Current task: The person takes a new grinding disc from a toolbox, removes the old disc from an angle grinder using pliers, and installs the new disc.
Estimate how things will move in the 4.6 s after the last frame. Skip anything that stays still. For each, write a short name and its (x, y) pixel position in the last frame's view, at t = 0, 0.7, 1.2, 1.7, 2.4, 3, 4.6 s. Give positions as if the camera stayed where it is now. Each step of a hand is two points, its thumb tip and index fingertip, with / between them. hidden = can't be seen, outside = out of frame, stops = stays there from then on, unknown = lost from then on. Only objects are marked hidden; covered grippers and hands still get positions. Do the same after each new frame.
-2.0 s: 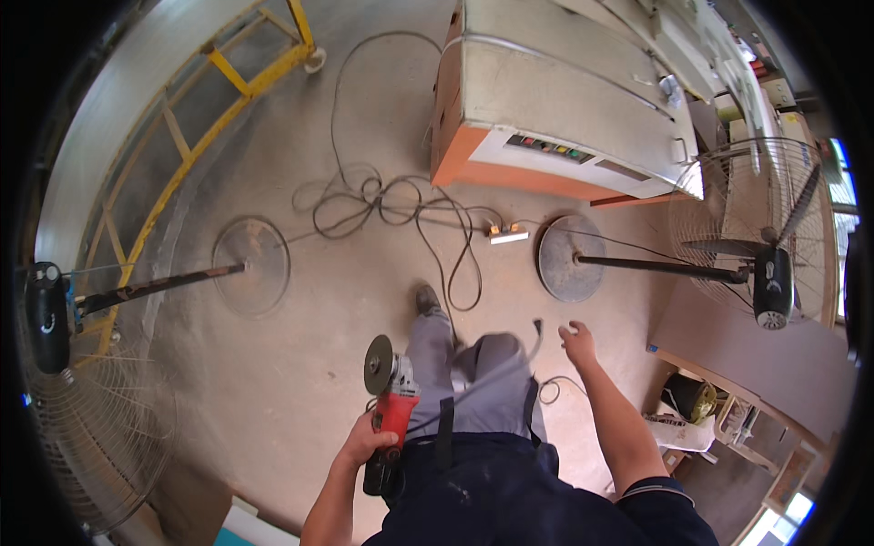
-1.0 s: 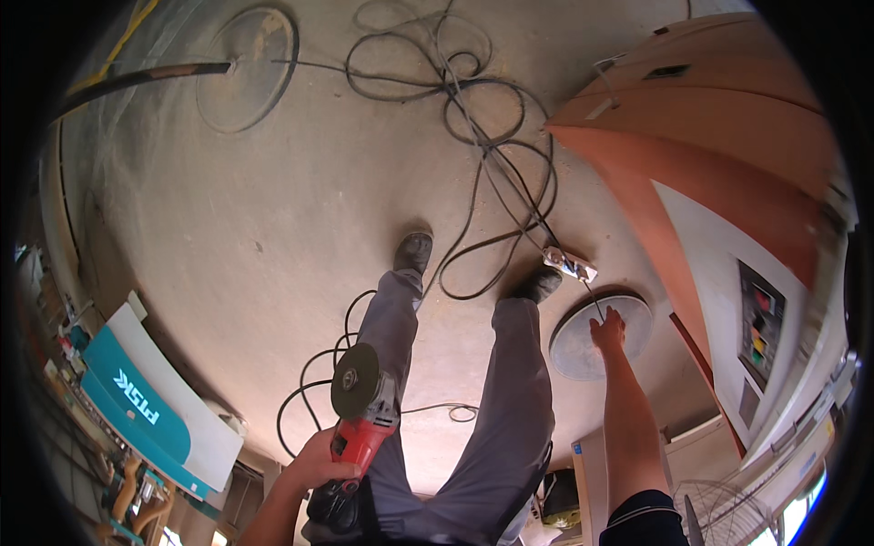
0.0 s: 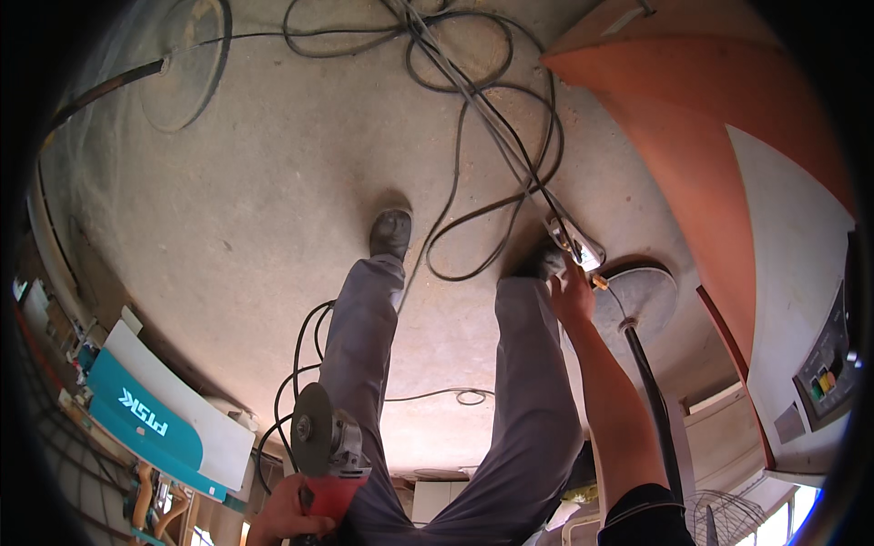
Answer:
red angle grinder: (329, 489) (332, 484) (337, 480) outside (179, 484) (104, 411) hidden
orange plug with cord: (599, 283) (648, 162) (648, 162) hidden hidden hidden hidden
left hand: (330, 526)/(335, 496) (332, 520)/(336, 482) (344, 515)/(346, 494) outside (197, 504)/(194, 489) (105, 420)/(110, 409) unknown
right hand: (562, 276)/(577, 255) (589, 245)/(615, 223) (586, 254)/(579, 254) unknown

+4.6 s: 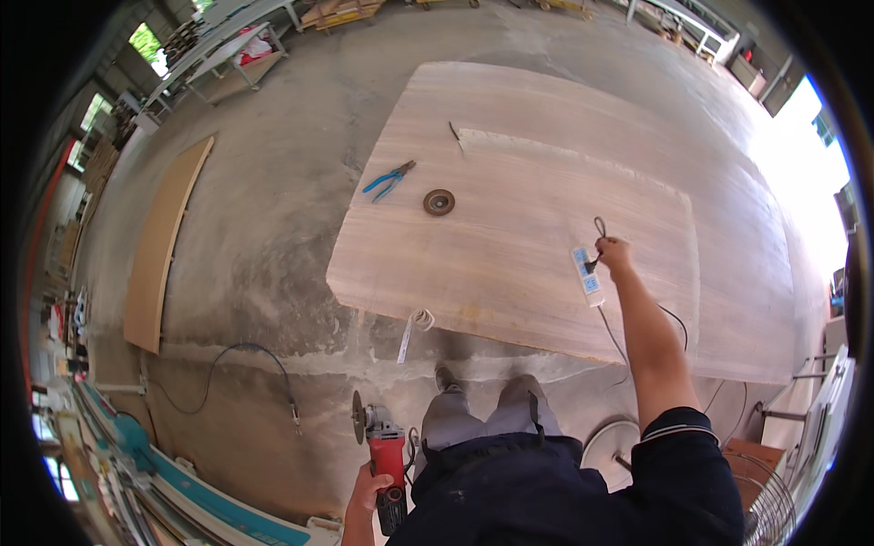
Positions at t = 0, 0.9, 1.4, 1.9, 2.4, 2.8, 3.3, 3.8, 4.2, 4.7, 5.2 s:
red angle grinder: (386, 457) (562, 261) (519, 276) (508, 275) (505, 284) (511, 279) (522, 195) (523, 202) (502, 189) (526, 199) (526, 199)
thin metal rod: (462, 149) (462, 149) (462, 149) (462, 149) (462, 149) (462, 149) (462, 149) (462, 149) (462, 149) (459, 146) (415, 158)
white paper label roll: (422, 321) (422, 321) (422, 321) (422, 321) (422, 321) (422, 321) (422, 321) (432, 327) (416, 247) stops
black grinder plug with cord: hidden (559, 251) (610, 255) (597, 297) (593, 297) (590, 297) (596, 285) stops
left hand: (390, 476)/(394, 460) (522, 344)/(522, 326) (490, 350)/(491, 336) (488, 335)/(489, 347) (492, 343)/(494, 352) (500, 339)/(499, 346) (526, 262)/(510, 252) (431, 341)/(426, 322) (422, 259)/(416, 243) (391, 205)/(385, 199) (370, 223)/(380, 222)
right hand: (602, 239)/(601, 240) (553, 237)/(556, 241) (613, 250)/(612, 263) (598, 301)/(603, 308) (595, 303)/(595, 304) (593, 301)/(595, 303) (508, 242)/(506, 250) (526, 235)/(532, 242) (507, 231)/(514, 230) (468, 164)/(475, 166) (431, 181)/(434, 183)

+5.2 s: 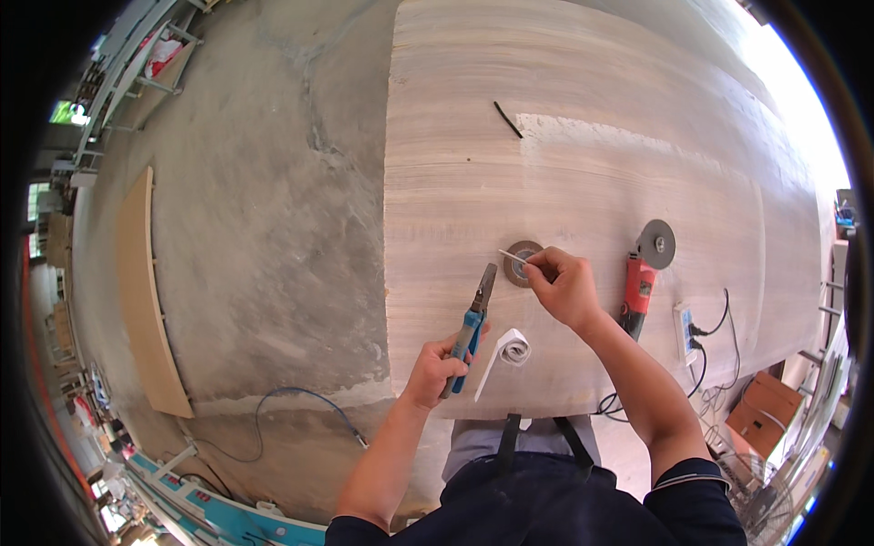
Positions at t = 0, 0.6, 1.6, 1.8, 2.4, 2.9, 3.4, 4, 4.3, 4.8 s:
red angle grinder: (639, 283) (639, 283) (639, 283) (639, 283) (639, 283) (639, 283) (632, 281) (605, 345) (607, 373) (599, 473)
blue-handled pliers: (472, 325) (513, 417) (588, 478) (586, 475) (605, 480) (585, 471) (555, 478) (557, 420) (545, 462) (518, 509)
thin metal rod: (515, 258) (571, 356) (646, 438) (655, 453) (645, 449) (606, 414) (562, 428) (563, 395) (553, 467) (532, 512)
left hand: (460, 370)/(472, 358) (486, 442)/(491, 424) (556, 500)/(558, 484) (553, 503)/(552, 494) (574, 504)/(580, 493) (565, 493)/(571, 470) (563, 490)/(547, 469) (587, 434)/(560, 417) (588, 475)/(553, 442) (539, 519)/(533, 499)
right hand: (529, 267)/(532, 266) (569, 342)/(573, 338) (632, 410)/(642, 416) (640, 420)/(651, 427) (634, 423)/(640, 430) (634, 416)/(637, 398) (621, 300)/(629, 288) (589, 354)/(585, 350) (599, 383)/(583, 372) (613, 463)/(591, 441)

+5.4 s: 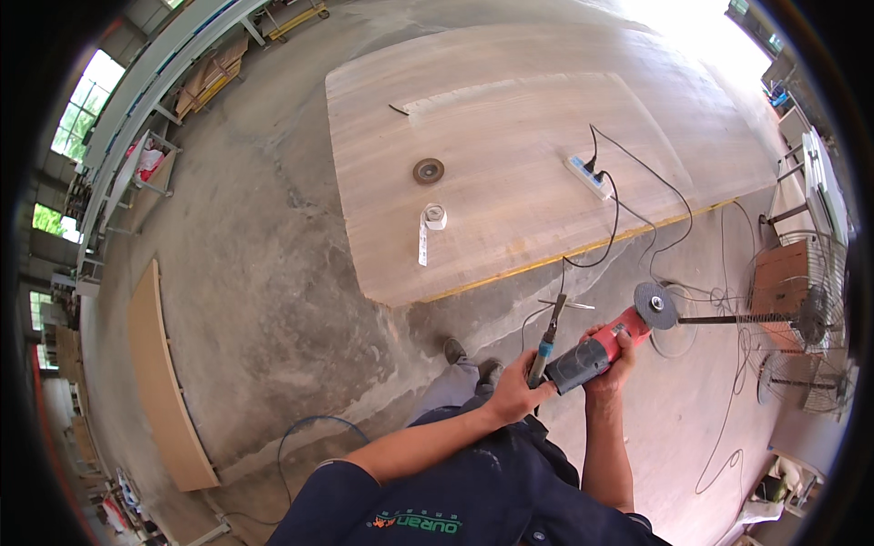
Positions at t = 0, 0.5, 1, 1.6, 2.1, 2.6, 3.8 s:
red angle grinder: (617, 336) (627, 350) (576, 334) (480, 338) (393, 336) (370, 313) (379, 314)
blue-handled pliers: (546, 344) (517, 340) (472, 316) (369, 328) (384, 325) (386, 328) (390, 329)
thin metal rod: (567, 304) (528, 305) (467, 294) (365, 298) (386, 302) stops
left hand: (556, 385)/(551, 359) (522, 372)/(520, 368) (488, 336)/(483, 336) (380, 345)/(380, 342) (389, 345)/(387, 341) stops
right hand: (623, 331)/(604, 325) (628, 342)/(622, 341) (571, 353)/(578, 348) (482, 354)/(490, 346) (402, 358)/(417, 353) (380, 336)/(395, 329) (388, 335)/(402, 330)

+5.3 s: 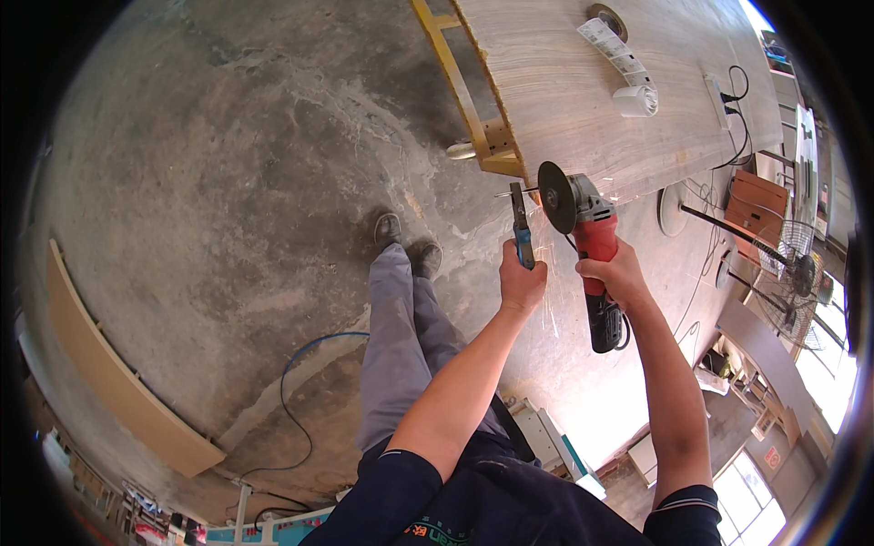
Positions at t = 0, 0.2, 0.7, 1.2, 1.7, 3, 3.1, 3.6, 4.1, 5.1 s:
red angle grinder: (595, 242) (595, 238) (597, 240) (601, 241) (597, 241) (597, 240) (597, 240) (609, 260) (619, 333) (615, 360)
blue-handled pliers: (522, 233) (523, 234) (523, 236) (521, 235) (524, 235) (526, 234) (526, 234) (511, 233) (494, 263) (548, 105)
thin metal rod: (520, 191) (520, 192) (520, 195) (518, 193) (520, 193) (523, 192) (523, 193) (506, 193) (504, 192) (573, 86)
left hand: (535, 262)/(526, 249) (536, 262)/(524, 246) (536, 266)/(528, 256) (535, 264)/(525, 251) (537, 264)/(529, 256) (542, 264)/(529, 250) (541, 264)/(530, 251) (531, 270)/(527, 255) (507, 320)/(525, 276) (537, 140)/(533, 135)
right hand: (582, 266)/(589, 249) (583, 265)/(588, 248) (584, 267)/(591, 252) (588, 266)/(594, 250) (583, 265)/(589, 249) (582, 264)/(589, 248) (583, 264)/(589, 248) (597, 282)/(600, 270) (611, 344)/(609, 333) (610, 359)/(606, 357)

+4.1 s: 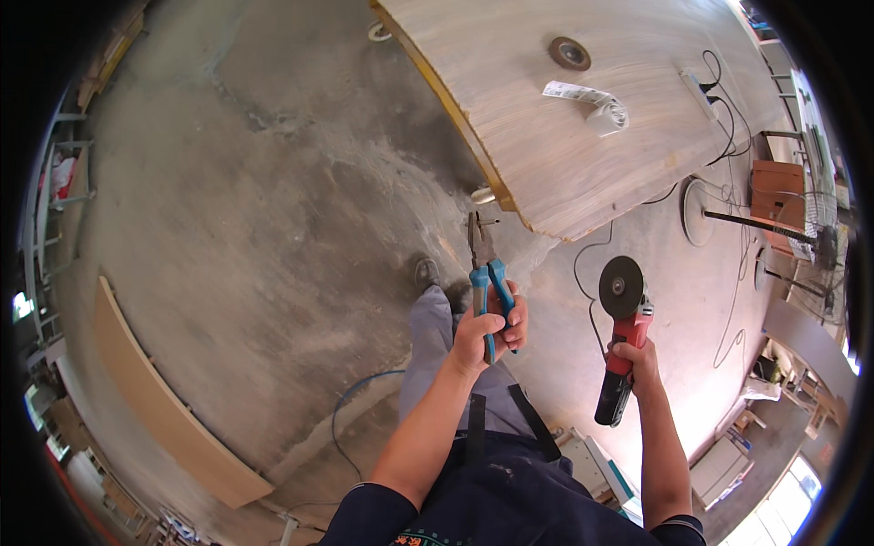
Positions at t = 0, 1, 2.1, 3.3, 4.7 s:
red angle grinder: (627, 337) (634, 368) (685, 291) (688, 320) (695, 317)
blue-handled pliers: (488, 280) (530, 144) (659, 179) (681, 221) (722, 273)
thin metal rod: (488, 222) (548, 122) (685, 185) (708, 225) (744, 265)
left hand: (501, 324)/(516, 288) (525, 176)/(521, 173) (635, 190)/(645, 183) (662, 243)/(664, 235) (710, 282)/(714, 300)
right hand: (619, 348)/(619, 340) (628, 367)/(625, 366) (675, 304)/(692, 299) (677, 329)/(692, 327) (686, 318)/(703, 328)

